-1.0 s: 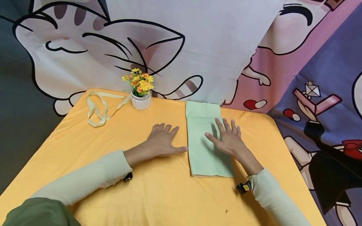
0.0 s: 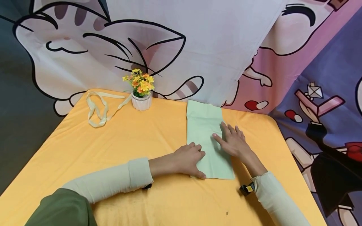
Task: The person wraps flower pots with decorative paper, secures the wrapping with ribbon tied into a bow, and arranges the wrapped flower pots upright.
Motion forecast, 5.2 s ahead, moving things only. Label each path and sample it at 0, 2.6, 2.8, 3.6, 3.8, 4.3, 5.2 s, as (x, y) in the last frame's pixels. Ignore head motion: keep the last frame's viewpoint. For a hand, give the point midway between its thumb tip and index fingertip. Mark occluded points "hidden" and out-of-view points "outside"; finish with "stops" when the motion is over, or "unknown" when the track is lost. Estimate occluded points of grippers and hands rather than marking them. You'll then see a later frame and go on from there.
mint green and cream wrapping paper: (208, 139) (197, 140) (191, 138) (183, 137) stops
left hand: (202, 170) (175, 167) (174, 176) (146, 124) (165, 127) (165, 128) (134, 105)
right hand: (218, 128) (211, 137) (211, 137) (211, 137) (212, 137) (214, 137) (215, 171)

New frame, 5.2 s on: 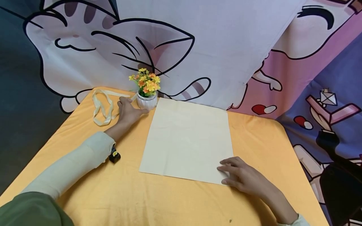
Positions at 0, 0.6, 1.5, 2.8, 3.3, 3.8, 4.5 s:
white pot with yellow flowers: (147, 93) (147, 93) (149, 91) (207, 117) (221, 129) (225, 135) (224, 134)
left hand: (139, 105) (145, 99) (147, 98) (196, 119) (211, 128) (214, 133) (214, 133)

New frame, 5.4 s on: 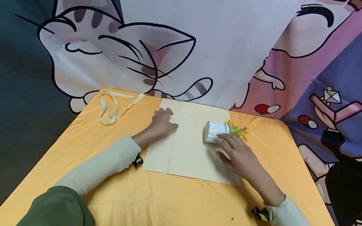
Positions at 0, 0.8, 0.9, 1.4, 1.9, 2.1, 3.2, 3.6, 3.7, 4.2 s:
mint green and cream wrapping paper: (193, 139) (194, 140) (194, 139) (198, 139) (203, 139) (206, 138) (220, 131) (221, 132) (221, 132) (225, 132)
left hand: (175, 120) (158, 122) (162, 118) unknown
right hand: (217, 147) (215, 132) stops

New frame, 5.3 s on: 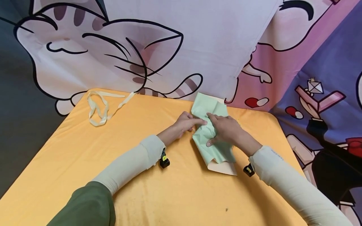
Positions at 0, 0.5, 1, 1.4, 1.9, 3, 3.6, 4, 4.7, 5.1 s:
mint green and cream wrapping paper: (213, 134) (211, 134) (214, 131) (216, 131) (213, 122) (208, 124) (201, 122) (179, 117) (174, 117) (175, 120)
white pot with yellow flowers: hidden hidden (237, 127) (237, 125) (219, 105) (213, 104) (204, 102) (180, 97) (176, 96) (177, 96)
left hand: (200, 121) (210, 122) (210, 122) (209, 122) (210, 119) (203, 124) (195, 124) (172, 120) (168, 119) (168, 120)
right hand: (207, 129) (210, 129) (212, 144) (207, 146) (211, 139) (214, 128) (204, 125) (184, 120) (178, 113) (172, 109)

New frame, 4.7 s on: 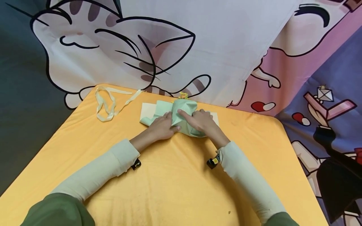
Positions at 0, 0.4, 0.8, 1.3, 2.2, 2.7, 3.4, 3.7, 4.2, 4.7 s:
mint green and cream wrapping paper: (181, 117) (181, 119) (180, 119) (177, 119) (179, 119) (180, 120) (181, 120) (182, 119) (184, 118) (189, 119)
left hand: (174, 119) (175, 119) (173, 116) (148, 114) unknown
right hand: (185, 113) (179, 109) (178, 110) (178, 111) (177, 114) (177, 115) (178, 113) (178, 109) (184, 112) unknown

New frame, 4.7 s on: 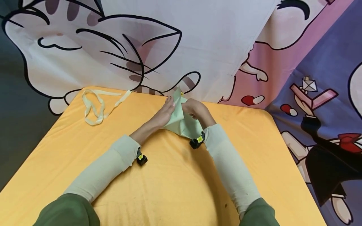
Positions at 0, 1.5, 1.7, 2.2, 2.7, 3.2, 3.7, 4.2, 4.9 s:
left hand: (173, 98) (176, 112) (177, 112) (177, 113) (177, 112) (177, 112) (175, 108) (183, 110) (181, 109)

